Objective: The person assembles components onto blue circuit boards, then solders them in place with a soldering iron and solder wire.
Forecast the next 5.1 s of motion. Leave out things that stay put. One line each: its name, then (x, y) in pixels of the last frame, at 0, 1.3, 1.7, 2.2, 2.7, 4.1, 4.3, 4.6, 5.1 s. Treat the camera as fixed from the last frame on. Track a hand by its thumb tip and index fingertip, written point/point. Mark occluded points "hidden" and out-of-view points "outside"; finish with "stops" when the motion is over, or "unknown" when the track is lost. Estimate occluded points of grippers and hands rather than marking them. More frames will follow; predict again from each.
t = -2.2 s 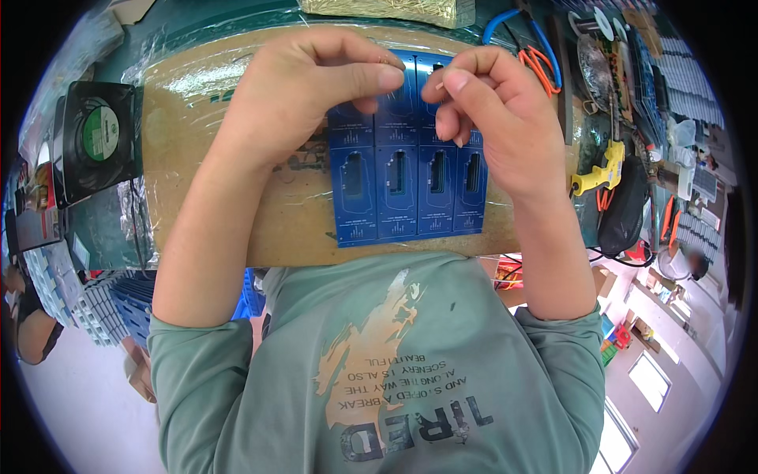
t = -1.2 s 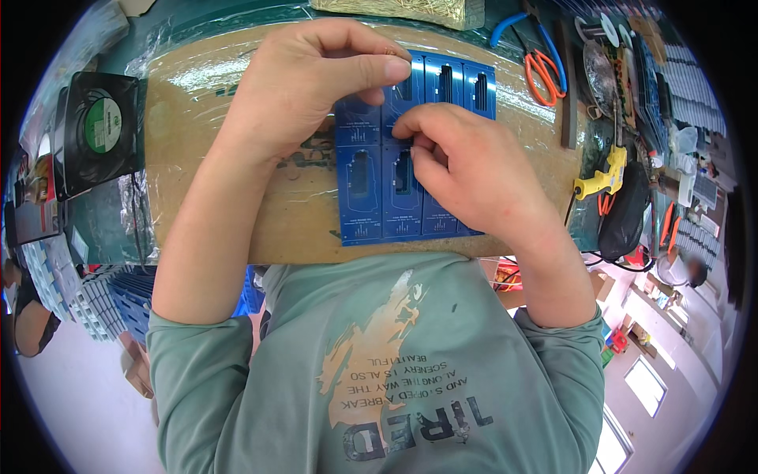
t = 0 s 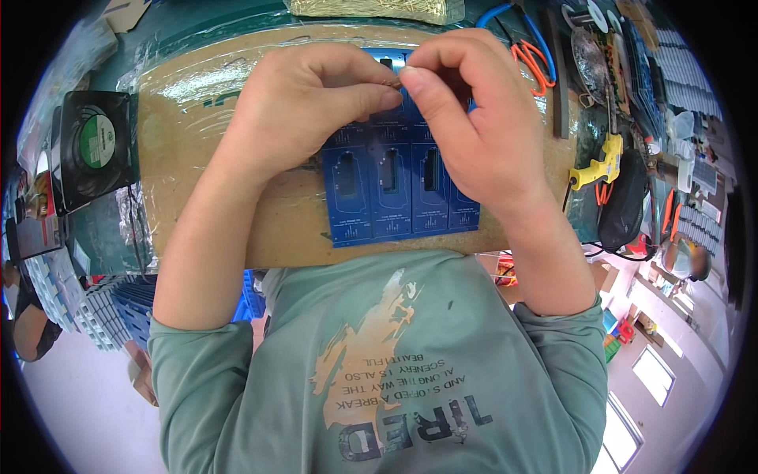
right hand: (410, 82)/(416, 69) (439, 181)/(425, 163) (427, 190)/(426, 174) (414, 106)/(420, 88) (448, 137)/(447, 127) (439, 180)/(434, 172) stops

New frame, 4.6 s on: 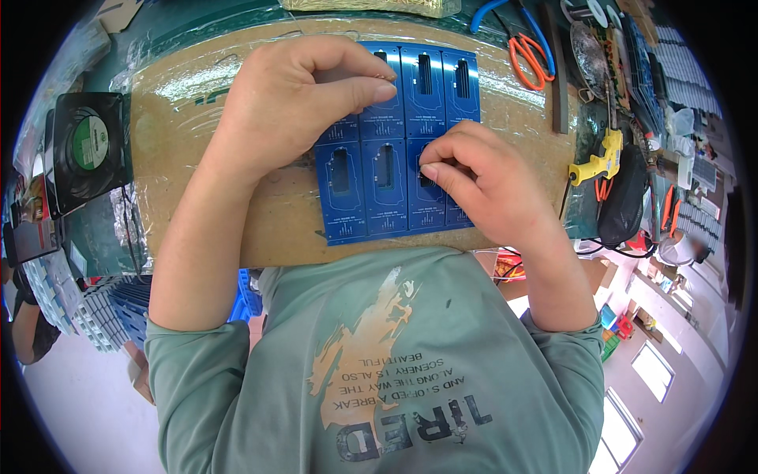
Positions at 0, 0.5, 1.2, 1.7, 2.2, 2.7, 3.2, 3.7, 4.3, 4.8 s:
bunch of small brass pins: (392, 82) (394, 84) (397, 88) (396, 98) (402, 101) (399, 96) (397, 95) (398, 97) stops
small brass pin: hidden hidden hidden hidden (414, 93) (431, 114) (422, 153) (420, 154) hidden hidden
right hand: (433, 171)/(432, 162) (432, 174)/(433, 168) (427, 178)/(435, 168) (409, 112)/(415, 94) (419, 103)/(424, 92) (444, 113)/(442, 113) (434, 155)/(440, 153) (429, 160)/(436, 156) (424, 148)/(431, 137) (432, 104)/(434, 96)

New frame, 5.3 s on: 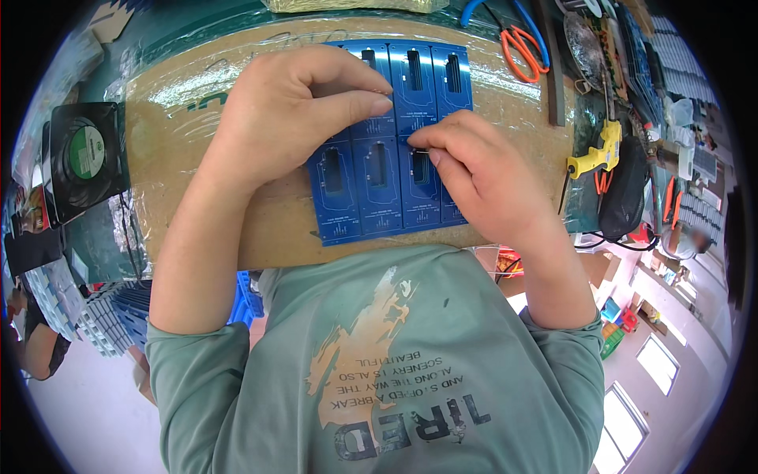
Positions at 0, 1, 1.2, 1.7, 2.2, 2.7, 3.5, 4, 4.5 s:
bunch of small brass pins: (388, 96) (389, 92) (388, 91) (389, 94) (386, 99) (388, 103) (388, 70) (361, 53) (356, 50)
left hand: (370, 106)/(370, 91) (370, 105)/(371, 89) (374, 101)/(372, 87) (370, 105)/(372, 88) (373, 106)/(376, 91) (373, 111)/(375, 94) (370, 84)/(376, 74) (342, 60)/(360, 65) (329, 41)/(359, 46)
right hand: (439, 156)/(422, 144) (423, 149)/(421, 136) (427, 141)/(434, 133) (422, 125)/(428, 112) (394, 118)/(403, 97) (395, 107)/(406, 92) (437, 136)/(442, 133) (426, 148)/(433, 140) (411, 125)/(416, 106)

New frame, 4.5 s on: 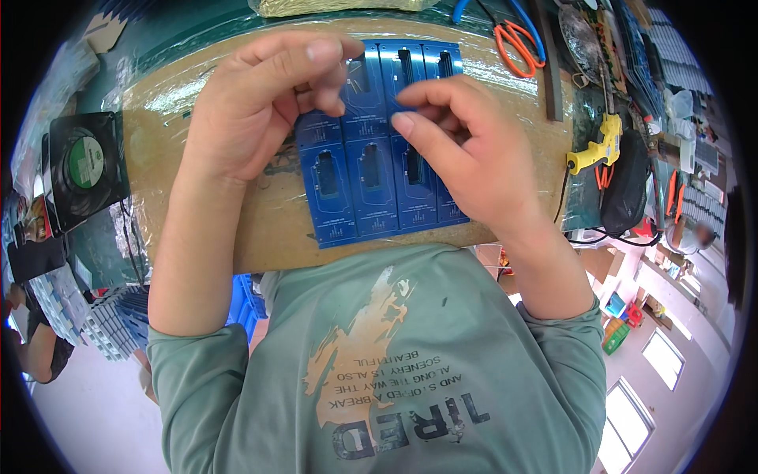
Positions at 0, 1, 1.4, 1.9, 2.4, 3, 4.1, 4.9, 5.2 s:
bunch of small brass pins: (343, 52) (361, 61) (359, 59) (355, 58) (355, 60) (355, 60) (359, 62) (366, 66) (368, 65)
left hand: (315, 45)/(347, 48) (348, 60)/(352, 62) (344, 59)/(351, 63) (339, 57)/(349, 58) (339, 57)/(349, 58) (336, 58)/(346, 59) (341, 57)/(354, 67) (357, 67)/(357, 67) (358, 67)/(363, 63)
right hand: (402, 125)/(407, 105) (377, 72)/(371, 72) (473, 62)/(469, 63) (476, 134)/(464, 115) (476, 138)/(465, 121) (475, 133)/(466, 119) (448, 128)/(453, 114) (367, 85)/(381, 56) (371, 85)/(375, 49)

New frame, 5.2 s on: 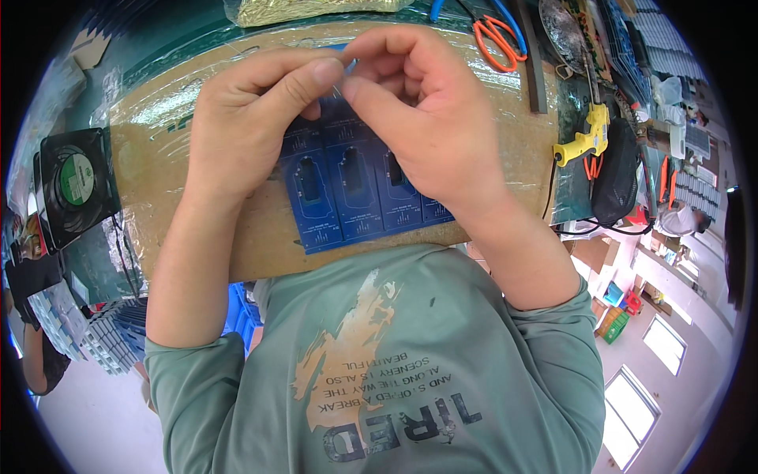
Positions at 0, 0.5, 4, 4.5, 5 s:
bunch of small brass pins: (343, 69) (328, 54) (329, 56) hidden hidden
left hand: (334, 72)/(339, 67) (316, 57)/(324, 51) (320, 60)/(326, 54) unknown
right hand: (347, 89)/(350, 53) (442, 141)/(431, 130) (435, 176)/(444, 172) (441, 168)/(445, 163) (440, 172)/(444, 166)

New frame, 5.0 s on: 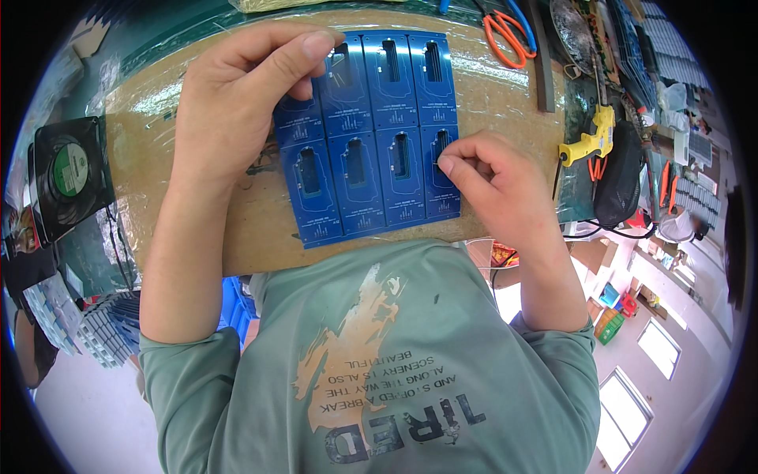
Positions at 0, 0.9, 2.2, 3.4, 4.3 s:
right hand: (445, 167)/(449, 162) (374, 113)/(372, 96) (444, 166)/(452, 166) (471, 147)/(471, 142) (446, 107)/(448, 98)

